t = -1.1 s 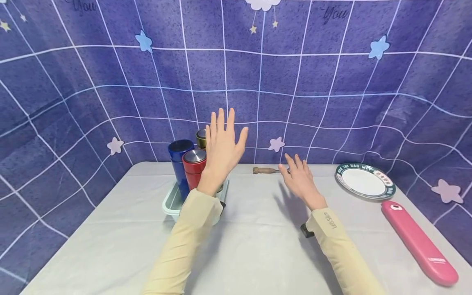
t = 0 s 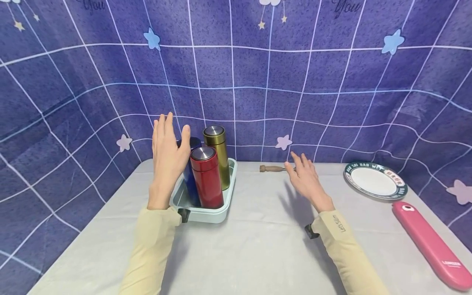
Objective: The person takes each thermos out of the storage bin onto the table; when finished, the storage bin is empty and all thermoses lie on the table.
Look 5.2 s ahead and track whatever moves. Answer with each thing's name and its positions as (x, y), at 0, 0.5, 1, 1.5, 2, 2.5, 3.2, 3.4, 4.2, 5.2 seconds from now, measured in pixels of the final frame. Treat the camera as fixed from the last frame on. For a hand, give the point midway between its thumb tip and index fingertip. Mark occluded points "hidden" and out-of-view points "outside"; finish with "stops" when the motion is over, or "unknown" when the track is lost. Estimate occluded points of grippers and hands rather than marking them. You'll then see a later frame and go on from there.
left hand: (174, 119) (162, 135) (161, 150) (164, 165) (172, 187) (175, 198) stops

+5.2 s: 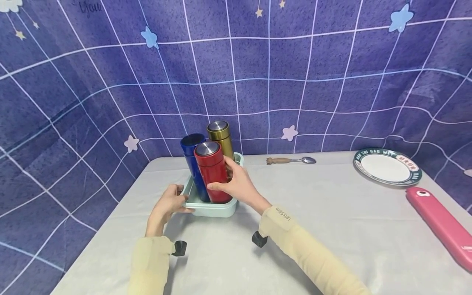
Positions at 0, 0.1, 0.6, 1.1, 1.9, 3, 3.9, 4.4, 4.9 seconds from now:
red thermos: (213, 172) (214, 170) (217, 159) (233, 149) (273, 150) (321, 153) (340, 157) stops
right hand: (207, 170) (207, 167) (209, 153) (225, 144) (266, 145) (313, 145) (333, 149) (342, 139) (345, 100)

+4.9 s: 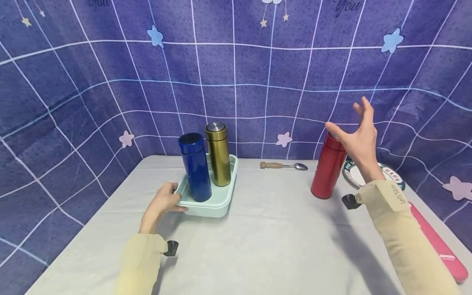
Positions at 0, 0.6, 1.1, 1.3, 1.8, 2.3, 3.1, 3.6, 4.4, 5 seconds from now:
gold thermos: (219, 154) (219, 154) (219, 154) (219, 154) (219, 154) (219, 154) (219, 154) (222, 151) (229, 135) (256, 134)
right hand: (340, 110) (299, 101) (266, 124) (256, 130) (237, 139) (227, 143) (215, 144) (217, 140) (226, 127) (254, 125)

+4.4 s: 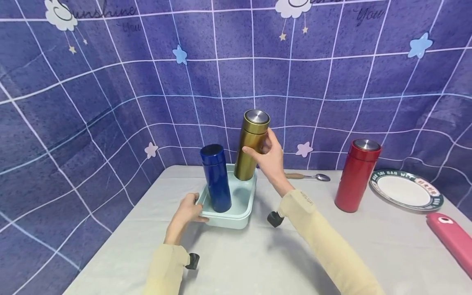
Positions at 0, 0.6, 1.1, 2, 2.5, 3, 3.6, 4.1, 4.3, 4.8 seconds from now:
gold thermos: (251, 145) (277, 144) (299, 155) (314, 173) stops
right hand: (247, 137) (274, 134) (295, 143) (311, 161) (310, 160) (314, 141) (307, 118) (272, 130) (260, 137) (242, 151)

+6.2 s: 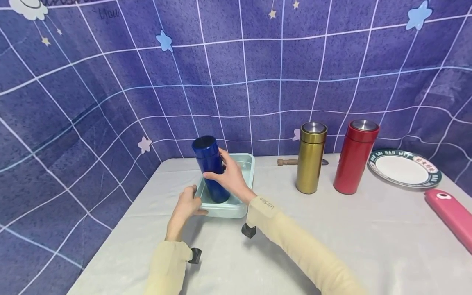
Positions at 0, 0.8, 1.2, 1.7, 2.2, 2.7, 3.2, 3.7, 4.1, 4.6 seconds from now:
blue thermos: (212, 169) (215, 162) (226, 152) (243, 142) (265, 140) (272, 156) (272, 164) stops
right hand: (205, 160) (208, 155) (220, 144) (237, 136) (259, 135) (266, 149) (266, 156) (268, 154) (268, 154) (272, 156)

